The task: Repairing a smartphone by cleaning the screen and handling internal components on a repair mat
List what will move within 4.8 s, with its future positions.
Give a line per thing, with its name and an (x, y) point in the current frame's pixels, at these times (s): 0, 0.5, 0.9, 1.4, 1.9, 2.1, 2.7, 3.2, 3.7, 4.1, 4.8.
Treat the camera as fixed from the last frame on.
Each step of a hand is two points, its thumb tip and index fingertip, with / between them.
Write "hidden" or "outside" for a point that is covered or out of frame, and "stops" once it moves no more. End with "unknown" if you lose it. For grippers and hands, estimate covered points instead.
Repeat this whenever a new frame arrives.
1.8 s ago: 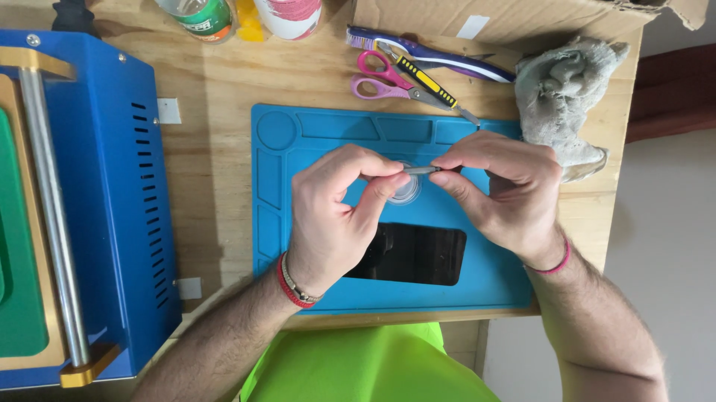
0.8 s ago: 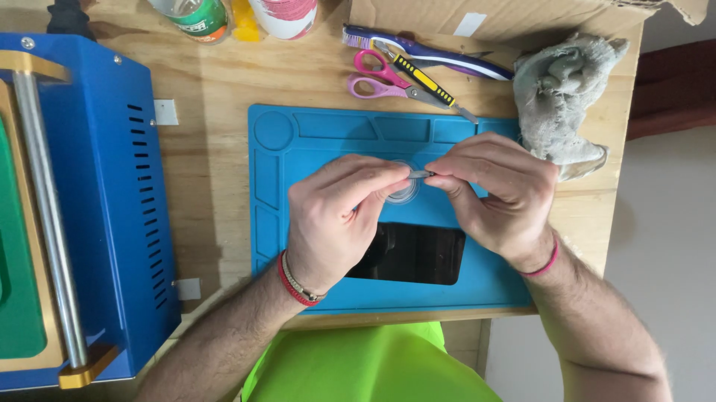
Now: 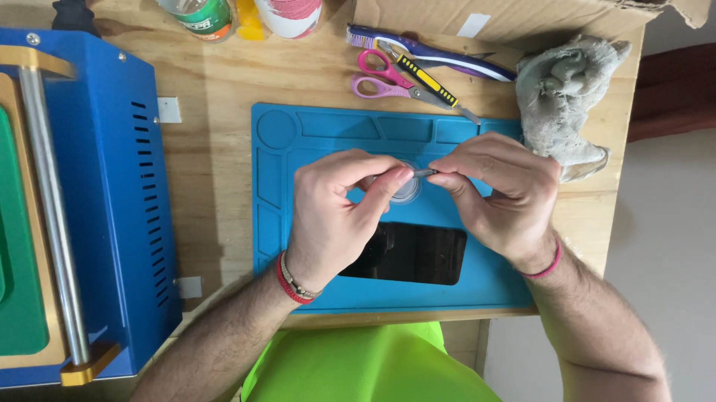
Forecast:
small silver metal rod handle: (416, 174) (417, 175) (409, 171) (415, 173) (428, 183) (420, 174) (423, 172) (434, 185) (427, 181) (426, 175) (419, 169)
yellow and black metal pry tool: (427, 80) (427, 80) (427, 80) (427, 80) (427, 80) (427, 80) (427, 80) (427, 80) (455, 94) (562, 118) (549, 128)
left hand: (408, 169)/(409, 176) (394, 173)/(410, 181) (411, 178)/(410, 152) (404, 166)/(411, 203) (418, 179)/(411, 213) (418, 185)/(410, 175) (406, 172)/(410, 187) (428, 195)/(423, 209) (430, 190)/(420, 195) (422, 180)/(424, 189) (410, 172)/(418, 178)
right hand: (431, 173)/(434, 172) (426, 173)/(432, 173) (434, 167)/(439, 166) (462, 149)/(450, 149) (440, 183)/(437, 171) (436, 175)/(444, 170) (435, 196)/(458, 132) (489, 95)/(488, 92) (478, 98)/(461, 78) (533, 130)/(540, 114) (523, 133)/(524, 124)

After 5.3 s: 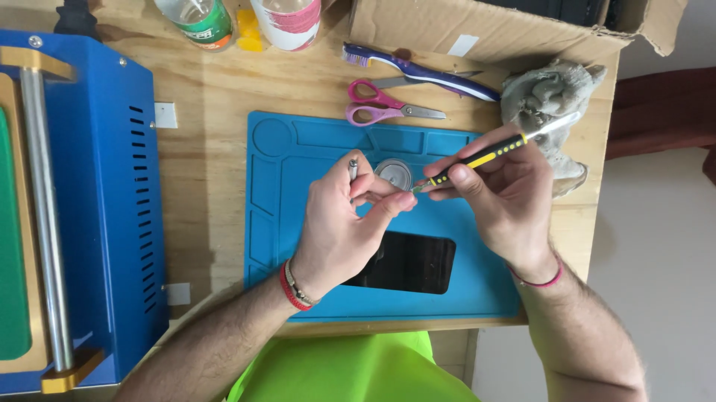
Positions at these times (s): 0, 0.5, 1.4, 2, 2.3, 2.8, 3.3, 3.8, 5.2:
small silver metal rod handle: (352, 171) (361, 171) (361, 174) (364, 173) (353, 169) (402, 212) (401, 200) (420, 190) (425, 211)
yellow and black metal pry tool: (479, 160) (569, 110) (472, 227) (514, 181) (492, 211) (470, 238) (585, 227) (584, 133) (545, 182)
left hand: (411, 194)/(361, 201) (391, 177)/(365, 201) (427, 208)/(365, 205) (396, 177)/(373, 197) (418, 195)/(360, 197) (415, 206)/(403, 219) (419, 214)/(404, 198) (416, 198)/(416, 207) (404, 209)/(422, 219)
right hand: (454, 170)/(465, 159) (573, 110)/(555, 112) (473, 235)/(479, 237) (518, 191)/(509, 184) (486, 226)/(476, 192) (471, 247)/(453, 229) (593, 208)/(551, 216) (552, 148)/(557, 132) (491, 212)/(505, 184)

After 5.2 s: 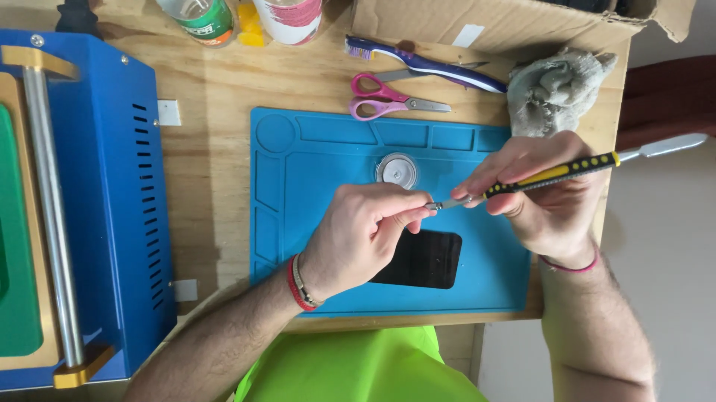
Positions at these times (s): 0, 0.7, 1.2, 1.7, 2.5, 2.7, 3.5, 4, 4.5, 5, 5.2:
small silver metal rod handle: (430, 207) (416, 186) (409, 187) (413, 194) (426, 197) (425, 200) (418, 198) (405, 202) (408, 203) (428, 212) (426, 212)
yellow and black metal pry tool: (553, 175) (533, 161) (519, 161) (520, 166) (563, 174) (554, 178) (538, 172) (565, 183) (550, 188) (548, 204) (548, 204)
left hand: (408, 204)/(426, 215) (417, 192)/(424, 186) (391, 191)/(411, 198) (412, 192)/(412, 190) (422, 198)/(430, 202) (425, 202)/(432, 203) (408, 200)/(416, 195) (431, 212)/(414, 200) (427, 207)/(411, 197) (420, 207)/(419, 213) (412, 206)/(419, 213)
right hand: (497, 207)/(511, 178) (477, 172)/(481, 164) (462, 173)/(472, 166) (460, 176)/(479, 169) (507, 197)/(511, 183) (499, 200)/(500, 187) (482, 190)/(491, 176) (506, 201)/(513, 192) (489, 205)/(518, 184) (475, 229)/(509, 197) (479, 226)/(483, 208)

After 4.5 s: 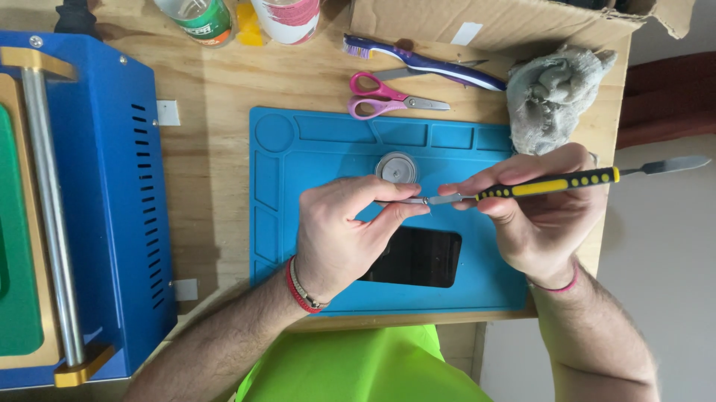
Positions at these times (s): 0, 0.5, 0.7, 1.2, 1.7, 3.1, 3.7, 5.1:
small silver metal rod handle: (407, 201) (427, 210) (425, 210) (416, 200) (413, 185) (406, 172) (431, 202) (522, 120)
yellow and black metal pry tool: (548, 185) (547, 202) (548, 202) (520, 181) (489, 101) (466, 104) stops
round clear wire spool: (397, 171) (397, 171) (397, 171) (397, 171) (397, 171) (397, 171) (397, 171) (334, 156)
left hand: (426, 205)/(410, 196) (419, 206)/(418, 211) (411, 204)/(418, 211) (410, 193)/(411, 196) (411, 188)/(415, 184) (400, 175)/(406, 167) (418, 191)/(426, 168) (332, 144)/(321, 131)
right hand: (488, 203)/(517, 181) (474, 227)/(508, 195) (477, 224)/(482, 206) (476, 181)/(473, 185) (489, 110)/(489, 90) (520, 143)/(495, 155) (436, 171)/(431, 157) (530, 119)/(527, 105)

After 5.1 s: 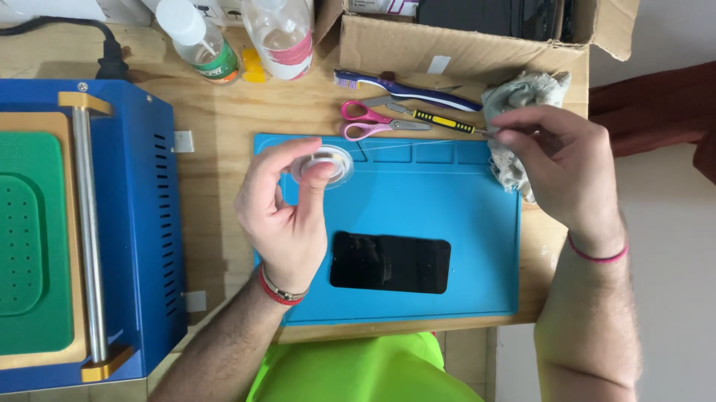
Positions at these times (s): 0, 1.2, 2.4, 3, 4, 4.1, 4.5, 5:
small silver metal rod handle: (492, 134) (454, 264) (475, 290) (474, 273) (493, 275) (493, 271) hidden hidden
round clear wire spool: (324, 166) (312, 271) (323, 285) (322, 268) (365, 249) (368, 251) (379, 247) (369, 257)
left hand: (323, 158)/(314, 148) (313, 259)/(311, 250) (326, 270)/(328, 264) (326, 255)/(325, 247) (347, 250)/(341, 244) (348, 253)/(343, 248) (361, 255)/(356, 245) (374, 272)/(366, 253)
right hand: (499, 133)/(495, 121) (462, 243)/(461, 240) (477, 269)/(474, 267) (475, 254)/(472, 248) (498, 279)/(503, 268) (502, 271)/(506, 264) (473, 249)/(456, 240) (388, 279)/(399, 245)

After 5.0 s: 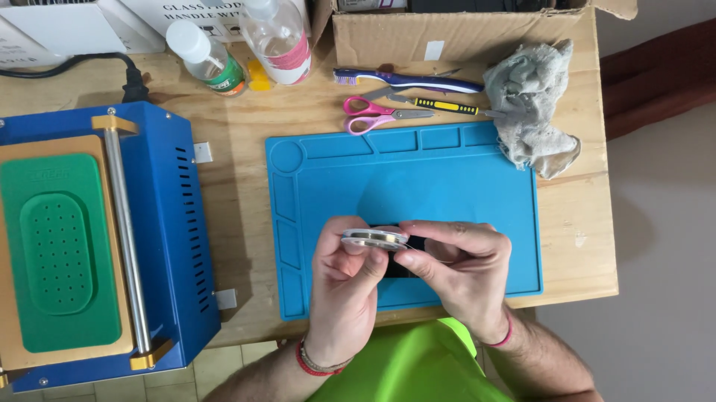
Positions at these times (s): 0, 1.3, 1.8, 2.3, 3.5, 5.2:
small silver metal rod handle: hidden hidden hidden hidden (457, 265) (364, 170)
round clear wire spool: (375, 239) (384, 241) (378, 249) (376, 255) (444, 251) (336, 173)
left hand: (379, 252)/(373, 236) (383, 252)/(365, 243) (378, 253)/(367, 246) (375, 255)/(371, 250) (401, 320)/(399, 277) (364, 273)/(399, 285)
right hand: (396, 259)/(404, 226) (430, 242)/(410, 230) (390, 258)/(392, 243) (402, 260)/(402, 249) (466, 252)/(458, 234) (563, 62)/(525, 50)

